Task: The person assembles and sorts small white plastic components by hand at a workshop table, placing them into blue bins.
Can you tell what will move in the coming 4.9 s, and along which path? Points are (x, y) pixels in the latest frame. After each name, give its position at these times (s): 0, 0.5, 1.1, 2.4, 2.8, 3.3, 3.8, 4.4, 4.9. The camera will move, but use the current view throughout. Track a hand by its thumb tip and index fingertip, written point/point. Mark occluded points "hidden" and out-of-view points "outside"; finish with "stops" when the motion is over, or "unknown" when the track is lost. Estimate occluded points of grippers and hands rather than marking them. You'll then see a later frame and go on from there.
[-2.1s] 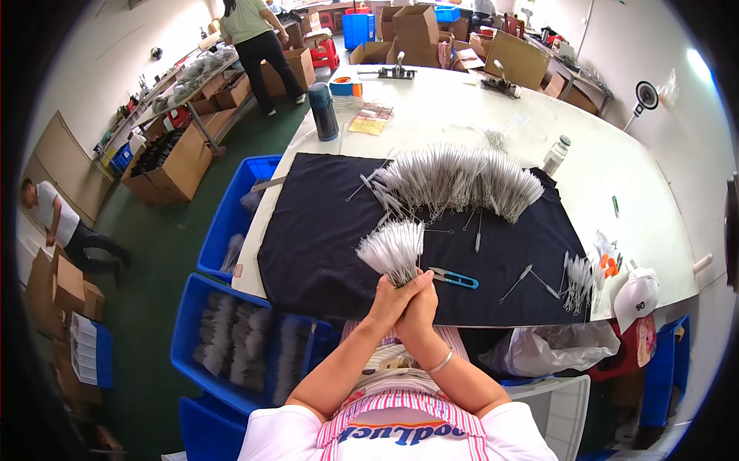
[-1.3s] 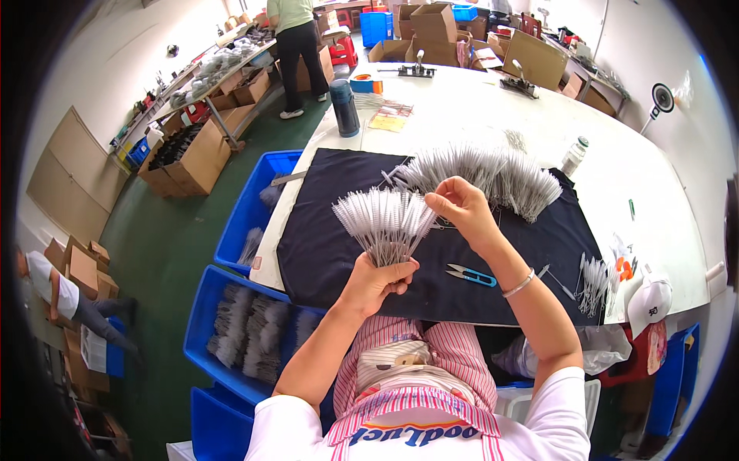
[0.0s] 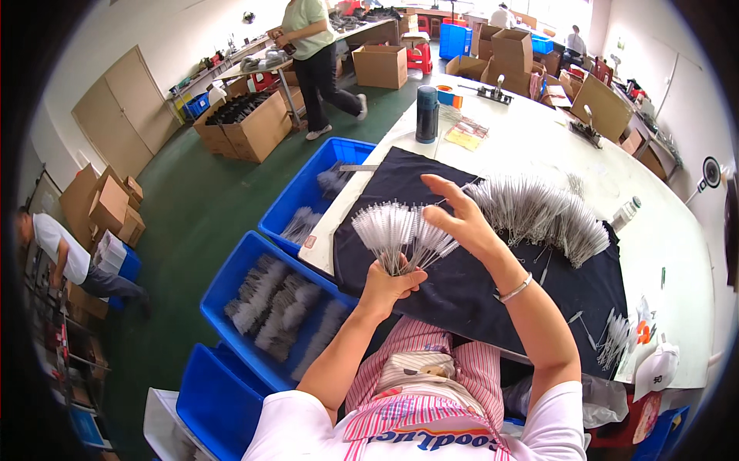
bundle of white wire brushes: (398, 236) (401, 238) (434, 243) (445, 260) (447, 262) (438, 256) (427, 257) stops
left hand: (425, 274)/(409, 267) (426, 280)/(420, 265) (452, 285)/(450, 271) (454, 299)/(451, 288) (451, 300)/(451, 287) (446, 293)/(436, 274) (441, 293)/(434, 280) stops
right hand: (423, 211)/(425, 178) (431, 224)/(420, 210) (480, 219)/(459, 200) (456, 221)/(454, 212) (452, 229)/(449, 225) (451, 221)/(447, 221) (442, 218)/(442, 219) (436, 226)/(430, 216) (439, 222)/(443, 220)

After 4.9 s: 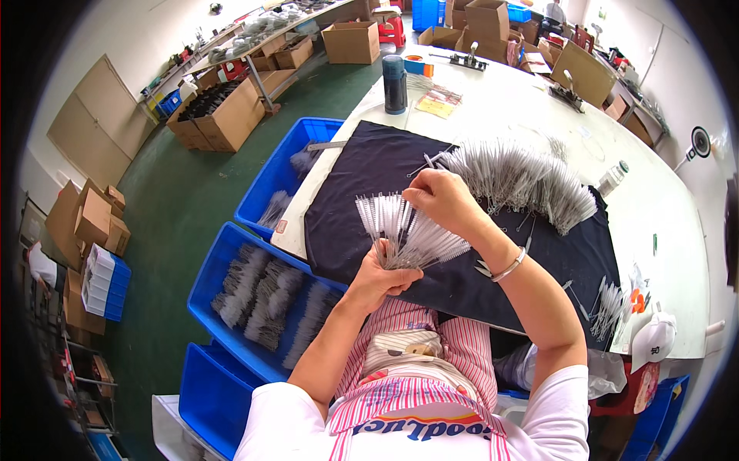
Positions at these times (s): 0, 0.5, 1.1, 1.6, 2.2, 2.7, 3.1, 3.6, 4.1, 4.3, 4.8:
bundle of white wire brushes: (403, 233) (402, 229) (390, 221) (390, 226) (398, 225) (359, 219) (331, 213) (323, 212) (394, 214) (414, 219) (398, 221)
white wire brush: hidden (425, 194) hidden hidden (429, 165) (427, 224) (400, 226) (392, 231) (448, 224) (464, 222) hidden
white wire brush: hidden hidden hidden (392, 198) (413, 158) (407, 189) (368, 197) (359, 212) (412, 190) (481, 182) (555, 312)
left hand: (417, 273)/(408, 258) (416, 271)/(397, 258) (411, 260)/(393, 255) (417, 258)/(391, 253) (416, 261)/(393, 256) (382, 250)/(364, 248) (359, 238)/(357, 234) (354, 238)/(352, 233) (423, 250)/(420, 240) (441, 258)/(435, 248) (428, 258)/(421, 251)
right hand: (409, 194)/(414, 192) (430, 158)/(430, 170) (432, 135)/(432, 139) (385, 196)/(386, 190) (448, 125)/(440, 127) (424, 161)/(419, 167) (405, 162)/(398, 167) (401, 164)/(393, 165) (451, 180)/(447, 182) (518, 185)/(514, 185) (582, 293)/(578, 293)

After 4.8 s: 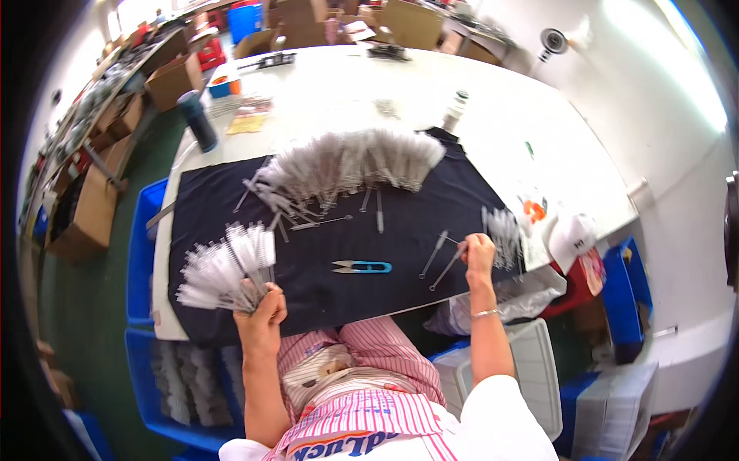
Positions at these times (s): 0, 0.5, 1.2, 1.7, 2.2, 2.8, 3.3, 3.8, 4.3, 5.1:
bundle of white wire brushes: (231, 271) (271, 269) (235, 278) (233, 273) (226, 273) (228, 269) (274, 279) (294, 270) (268, 262) (209, 259)
left hand: (276, 291)/(267, 288) (310, 296)/(304, 291) (284, 306)/(274, 293) (273, 301)/(257, 305) (271, 299)/(248, 294) (264, 294)/(245, 288) (273, 310)/(295, 316) (317, 311)/(301, 280) (304, 298)/(302, 278) (253, 278)/(235, 265)
right hand: (469, 235)/(465, 237) (355, 265)/(349, 224) (236, 249)/(240, 223) (240, 247)/(231, 208) (251, 246)/(240, 229) (247, 220)/(273, 161) (297, 290)/(259, 273) (277, 291)/(312, 224) (293, 215)/(308, 172) (268, 205)/(257, 187)

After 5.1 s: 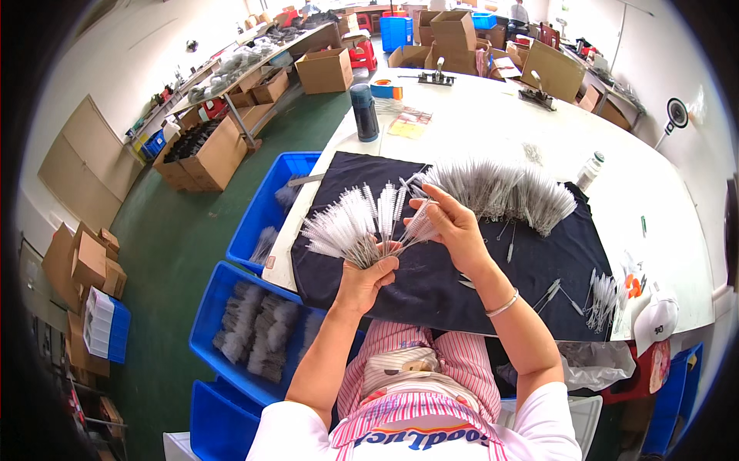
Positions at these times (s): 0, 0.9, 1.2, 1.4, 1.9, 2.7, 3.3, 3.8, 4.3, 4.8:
bundle of white wire brushes: (360, 229) (327, 249) (326, 253) (327, 250) (343, 251) (373, 248) stops
white wire brush: hidden (385, 243) (389, 251) (389, 252) (489, 282) (517, 286) stops
left hand: (395, 259)/(381, 243) (366, 260)/(355, 252) (367, 262)/(355, 254) (369, 264)/(352, 254) (379, 269)/(362, 257) (407, 282)/(396, 267) (404, 286)/(397, 270) (407, 285)/(403, 273) (405, 281)/(400, 264) (401, 277)/(399, 267)
right hand: (433, 203)/(424, 186) (404, 224)/(407, 212) (408, 237)/(410, 228) (414, 236)/(408, 235) (501, 249)/(501, 255) (419, 225)/(428, 201) (416, 223)/(419, 211) (412, 226)/(412, 214) (417, 224)/(421, 216) (412, 230)/(413, 214)

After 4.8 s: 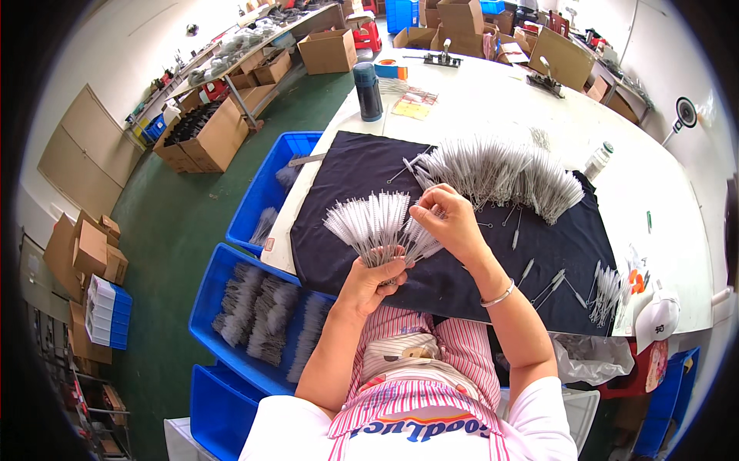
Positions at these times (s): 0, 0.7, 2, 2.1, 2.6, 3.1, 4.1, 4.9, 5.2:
bundle of white wire brushes: (379, 228) (388, 229) (386, 242) (387, 242) (381, 245) (370, 253) (366, 277) (363, 241) (384, 241)
blue thread snips: (490, 270) (490, 270) (490, 270) (490, 270) (490, 270) (498, 229) (418, 255) (477, 261) (478, 264)
white wire brush: (408, 222) (436, 197) (525, 270) stops
left hand: (402, 262)/(400, 251) (405, 267)/(401, 251) (402, 279)/(397, 259) (402, 281)/(396, 260) (397, 282)/(390, 263) (390, 278)/(381, 257) (368, 279)/(373, 264) (386, 276)/(380, 259) (403, 283)/(402, 263)
right hand: (415, 213)/(416, 196) (459, 177)/(454, 179) (443, 195)/(446, 201) (442, 199)/(445, 204) (477, 250)/(487, 245) (493, 247)/(496, 245) (425, 240)/(412, 280) (473, 261)/(485, 264) (442, 213)/(438, 194)

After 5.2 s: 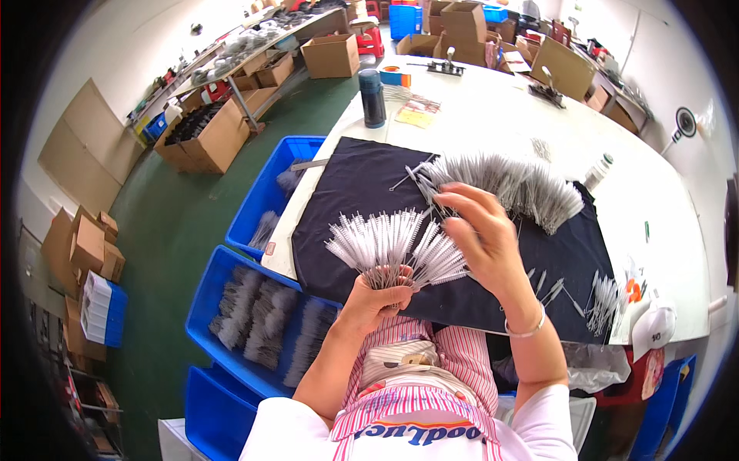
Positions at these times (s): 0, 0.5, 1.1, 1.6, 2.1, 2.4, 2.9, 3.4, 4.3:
bundle of white wire brushes: (389, 249) (384, 242) (396, 245) (412, 256) (430, 256) (413, 243) (406, 240) (394, 244) (380, 225)
white wire brush: hidden hidden hidden (404, 235) (439, 206) (517, 250) hidden hidden (514, 274)
left hand: (407, 290)/(407, 271) (406, 278)/(397, 257) (412, 284)/(411, 262) (418, 291)/(420, 273) (430, 291)/(432, 273) (428, 278)/(423, 262) (426, 271)/(415, 262) (420, 268)/(405, 259) (402, 251)/(393, 242)
right hand: (450, 223)/(447, 204) (424, 189)/(431, 207) (408, 201)/(411, 200) (407, 217)/(404, 205) (460, 170)/(456, 180) (542, 220)/(540, 228) (434, 224)/(427, 202) (393, 219)/(385, 206) (461, 242)/(475, 225)

